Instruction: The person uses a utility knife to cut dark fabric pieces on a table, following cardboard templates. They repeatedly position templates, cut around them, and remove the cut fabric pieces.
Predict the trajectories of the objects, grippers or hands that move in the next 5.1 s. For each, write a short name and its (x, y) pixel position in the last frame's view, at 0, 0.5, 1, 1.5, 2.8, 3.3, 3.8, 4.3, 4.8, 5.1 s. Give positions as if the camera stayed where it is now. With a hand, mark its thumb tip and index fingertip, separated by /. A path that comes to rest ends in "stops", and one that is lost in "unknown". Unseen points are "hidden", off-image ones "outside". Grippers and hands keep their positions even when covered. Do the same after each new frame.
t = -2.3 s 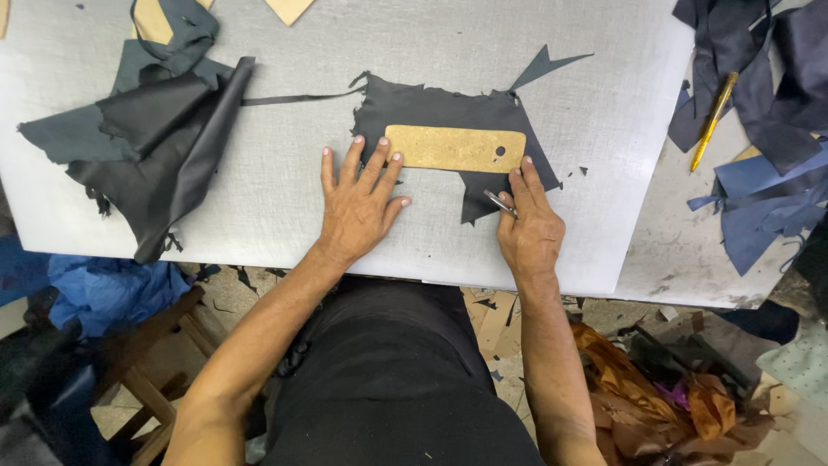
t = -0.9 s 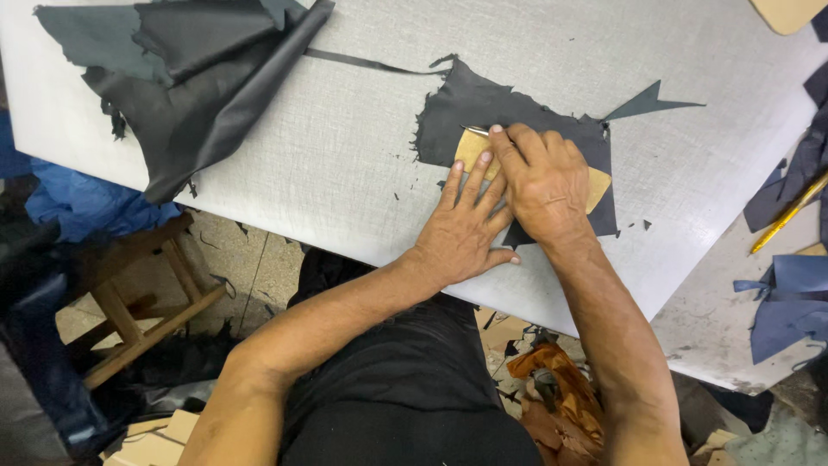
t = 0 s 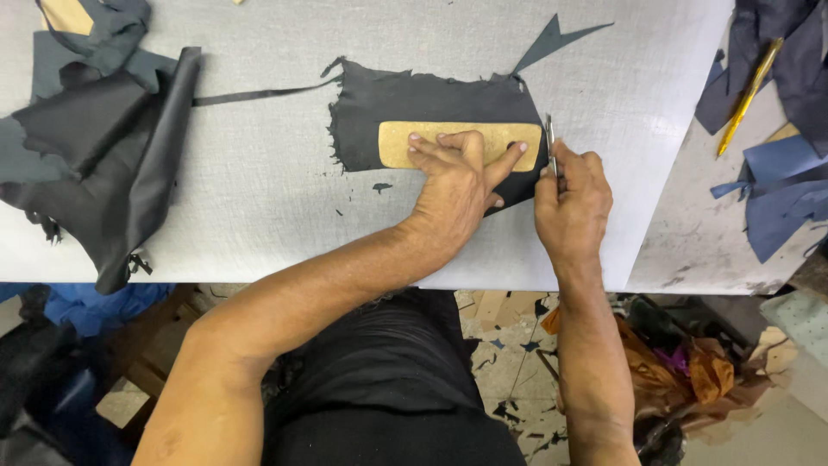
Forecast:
small rounded cardboard template: (459, 146) (462, 154) (474, 153) (481, 154) hidden outside stops
silver utility knife: (551, 146) (560, 242) (411, 183) (415, 211) (727, 127) (659, 75) (580, 15) (539, 276) (287, 87) (284, 127)
small ragged dark fabric piece: (433, 110) (436, 117) (520, 109) (530, 111) (595, 153) (641, 157) (373, 199) (488, 264) hidden hidden
large dark fabric piece: (97, 149) (97, 149) (97, 149) (97, 149) (97, 149) (97, 149) (97, 149) (97, 149) (121, 140) (44, 103)
green V-shaped fabric scrap: (552, 41) (552, 41) (552, 41) (552, 41) (552, 41) (552, 41) (534, 44) hidden hidden hidden
thin dark fabric strip: (259, 93) (259, 93) (259, 93) (259, 93) (259, 93) (259, 93) (259, 93) (259, 93) (259, 93) (223, 117)
left hand: (497, 196)/(521, 132) (460, 164)/(502, 135) (504, 139)/(479, 131) (482, 130)/(510, 136) unknown
right hand: (550, 173)/(557, 147) (564, 258)/(568, 236) (408, 205)/(413, 175) (429, 233)/(421, 201) (689, 148)/(706, 151) (714, 141)/(734, 134) (569, 43)/(603, 25) (540, 278)/(547, 275) (276, 109)/(272, 65) (298, 149)/(305, 140)

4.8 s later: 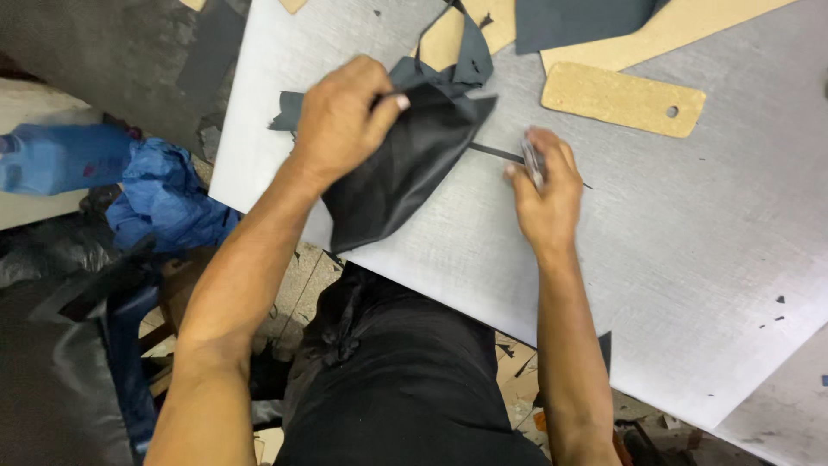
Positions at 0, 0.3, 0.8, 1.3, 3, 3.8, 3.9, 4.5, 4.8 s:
silver utility knife: (533, 162) (491, 181) (438, 123) (352, 282) hidden (619, 312) (713, 278) (699, 314) (697, 318)
large dark fabric piece: (395, 149) (341, 95) (265, 125) (299, 258) (580, 199) (528, 210) (524, 207) (572, 207) (557, 202)
thin dark fabric strip: (505, 154) (463, 159) (431, 225) hidden hidden hidden hidden hidden hidden
curved cardboard template: (463, 32) (463, 32) (457, 54) outside stops
left hand: (396, 100)/(376, 91) (274, 40)/(248, 44) (188, 91)/(197, 76) (240, 368)/(244, 353) (454, 186)/(421, 167) (436, 121)/(427, 94) (464, 109)/(449, 64) (576, 143)/(581, 79) (552, 215)/(544, 150)
right hand: (512, 173)/(532, 143) (499, 204)/(504, 197) (454, 142)/(448, 113) (379, 326)/(314, 270) unknown

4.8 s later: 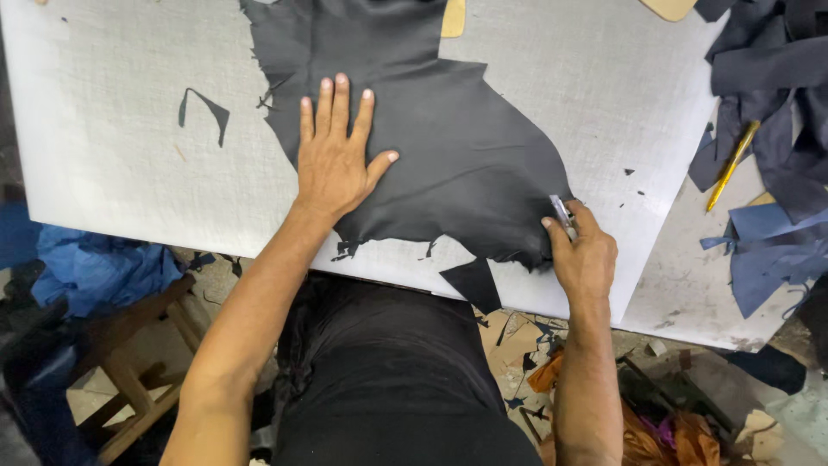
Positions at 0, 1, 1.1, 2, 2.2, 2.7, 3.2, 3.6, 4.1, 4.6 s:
silver utility knife: (563, 217) (665, 171) stops
large dark fabric piece: (408, 142) (413, 132) (417, 127) (428, 146) (417, 134) (390, 103) (390, 103) (390, 103) (415, 130) (385, 154)
large rectangular cardboard template: hidden hidden hidden hidden (725, 148) (489, 172) (466, 167) (467, 186) (752, 182) (478, 138)
left hand: (398, 154)/(366, 90) (374, 111)/(360, 48) (369, 105)/(356, 44) (344, 89)/(345, 66) (329, 77)/(335, 62) (270, 183)/(278, 174) (359, 218)/(358, 196) (360, 224)/(357, 198) (400, 201)/(396, 157) (321, 58)/(326, 18)
right hand: (543, 221)/(565, 205) (412, 161)/(414, 119) (489, 19)/outside unknown

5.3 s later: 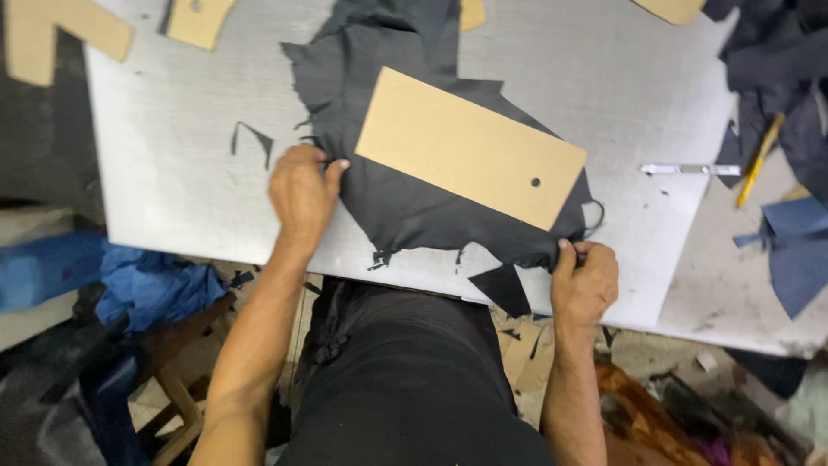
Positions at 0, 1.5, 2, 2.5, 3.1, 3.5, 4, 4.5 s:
large dark fabric piece: (427, 168) (440, 169) (440, 169) (420, 185) (437, 177) stops
large rectangular cardboard template: (468, 149) (460, 195) (523, 250) (570, 190) (463, 199) (440, 191) (440, 191) (397, 172)
angular dark fabric offcut: (502, 287) (723, 250) stops
left hand: (343, 164)/(317, 160) (426, 229)/(427, 162) (458, 276)/(459, 215) (375, 230)/(347, 178) (436, 237)/(426, 195) (488, 246)/(497, 198) (488, 245)/(494, 198) (460, 206)/(452, 159)
right hand: (565, 243)/(582, 248) (696, 289)/(704, 284) (591, 270)/(622, 262) (661, 244)/(684, 229) (600, 269)/(622, 270) (573, 265)/(587, 266) (638, 266)/(666, 245) (599, 279)/(618, 267)

